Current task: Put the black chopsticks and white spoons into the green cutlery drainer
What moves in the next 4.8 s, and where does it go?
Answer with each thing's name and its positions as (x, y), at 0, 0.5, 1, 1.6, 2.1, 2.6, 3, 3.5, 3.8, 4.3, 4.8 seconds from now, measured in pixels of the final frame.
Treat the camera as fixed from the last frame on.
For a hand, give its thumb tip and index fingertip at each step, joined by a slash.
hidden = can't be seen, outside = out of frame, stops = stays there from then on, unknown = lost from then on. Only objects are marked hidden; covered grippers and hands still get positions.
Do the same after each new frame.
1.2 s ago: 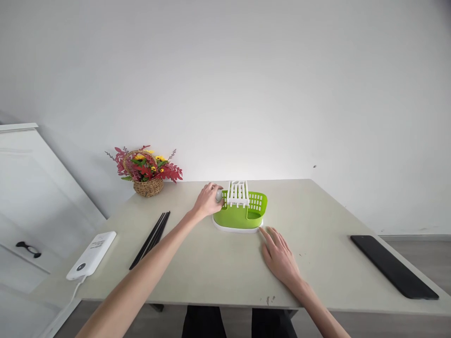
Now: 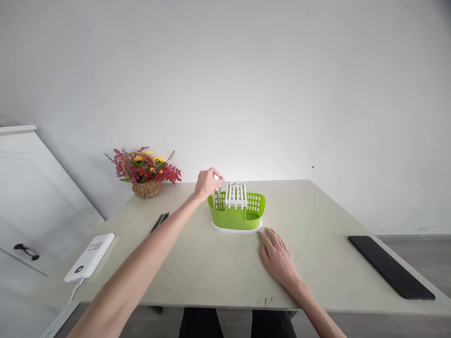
green cutlery drainer: (237, 212) (237, 212) (237, 212) (237, 212) (237, 212) (237, 212) (237, 212) (237, 212) (229, 201) (193, 190) (179, 194)
white spoons: (217, 191) (204, 175) (178, 222) (178, 235) (177, 238) (178, 234) (180, 230) stops
left hand: (222, 178)/(220, 178) (208, 159)/(206, 157) (188, 210)/(188, 206) (190, 218)/(187, 215) (193, 215)/(190, 210) unknown

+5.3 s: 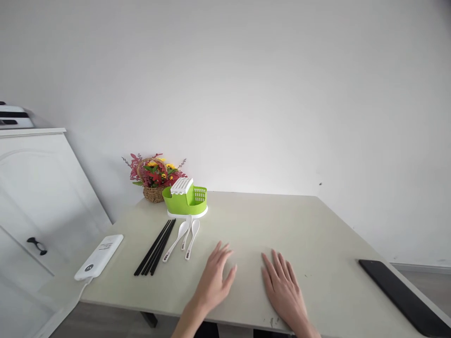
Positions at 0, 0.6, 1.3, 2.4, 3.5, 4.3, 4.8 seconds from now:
left hand: (231, 266)/(235, 252) (222, 282)/(225, 264) (222, 283)/(225, 265) (222, 282)/(226, 265) (222, 283)/(227, 267) (161, 251)/(151, 241) (158, 254)/(150, 253)

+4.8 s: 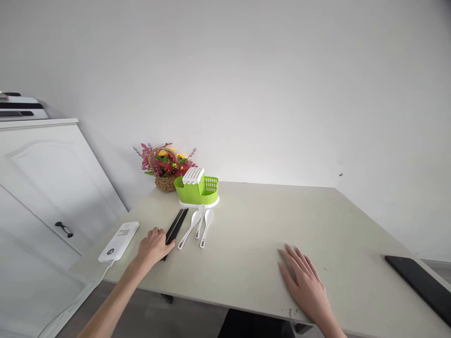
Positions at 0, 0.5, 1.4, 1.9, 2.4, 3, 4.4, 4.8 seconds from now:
white spoons: (199, 225) (199, 225) (199, 225) (199, 225) (199, 225) (199, 225) (206, 216) (258, 223)
bunch of black chopsticks: (173, 231) (169, 229) (228, 225) (237, 235) (238, 237) (237, 241) stops
left hand: (172, 240)/(164, 238) (158, 244)/(159, 240) (220, 241)/(221, 240) (231, 246)/(229, 243) (233, 250)/(232, 243) (206, 231)/(194, 218) (203, 224)/(201, 224) (250, 233)/(249, 229)

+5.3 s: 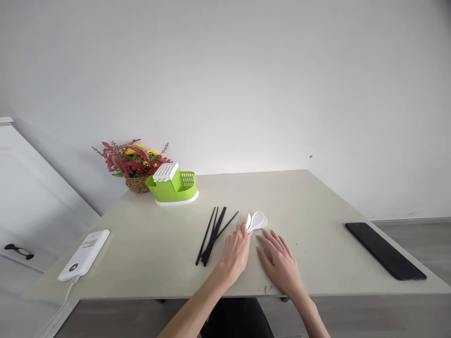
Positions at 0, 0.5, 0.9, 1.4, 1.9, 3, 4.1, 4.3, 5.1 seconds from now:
green cutlery drainer: (173, 186) (173, 186) (173, 186) (173, 186) (175, 187) (232, 183) (231, 187) stops
white spoons: (254, 224) (255, 228) (256, 228) (254, 232) (248, 245) stops
bunch of black chopsticks: (213, 237) (213, 237) (213, 237) (213, 237) (213, 237) (213, 237) (213, 237) (213, 237) (182, 244)
left hand: (248, 233)/(248, 232) (249, 238)/(251, 234) (251, 241)/(254, 238) (253, 243)/(248, 232) (170, 178)/(168, 172) (233, 183)/(238, 171) (195, 219)/(194, 227) (198, 226)/(196, 237) (209, 253)/(202, 257)
right hand: (260, 250)/(257, 236) (260, 250)/(257, 236) (259, 250)/(257, 235) (261, 249)/(258, 236) (263, 249)/(259, 238) (263, 249)/(258, 237) (264, 251)/(260, 241) (264, 252)/(260, 242) (267, 251)/(263, 244)

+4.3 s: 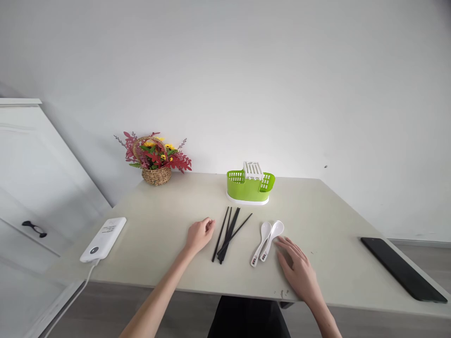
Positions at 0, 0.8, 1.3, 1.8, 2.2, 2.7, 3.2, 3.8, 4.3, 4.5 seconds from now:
pair of black chopsticks: hidden hidden hidden hidden hidden (225, 222) (245, 220) (246, 234) (253, 242) (251, 243)
left hand: (215, 222)/(211, 232) (226, 249)/(219, 252) (224, 247)/(220, 252) (224, 247)/(219, 252) (222, 244)/(219, 252) (213, 237)/(211, 249) (222, 245)/(222, 260) (245, 252)/(248, 257) (247, 262)/(249, 260) (247, 261)/(248, 258)
right hand: (280, 254)/(275, 243) (284, 253)/(278, 246) (286, 253)/(279, 249) (288, 252)/(282, 248) (289, 252)/(284, 248) (291, 252)/(286, 248) (259, 223)/(254, 218) (231, 225)/(245, 243) (239, 233)/(252, 249) (252, 230)/(254, 241)

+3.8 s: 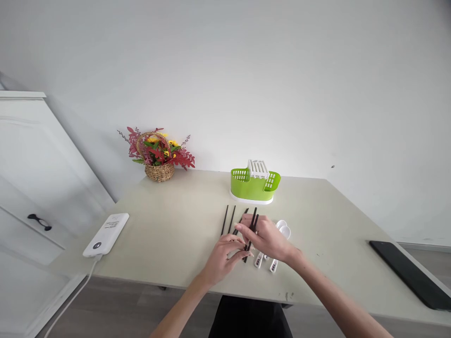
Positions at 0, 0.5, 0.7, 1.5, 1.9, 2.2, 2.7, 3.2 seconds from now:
pair of black chopsticks: (251, 234) (259, 241) (259, 242) (265, 166) (252, 170) (253, 172) stops
left hand: (249, 251)/(252, 257) (251, 262)/(253, 260) (251, 261)/(252, 258) (209, 196)/(211, 199) (215, 201)/(214, 201) (216, 202)/(215, 202) (219, 205)/(218, 204) (226, 217)/(223, 217)
right hand: (236, 224)/(250, 243) (245, 232)/(258, 249) (259, 230)/(260, 241) (257, 150)/(255, 159) (240, 149)/(245, 159) (241, 151)/(245, 161) (243, 162)/(250, 154) (256, 168)/(257, 166)

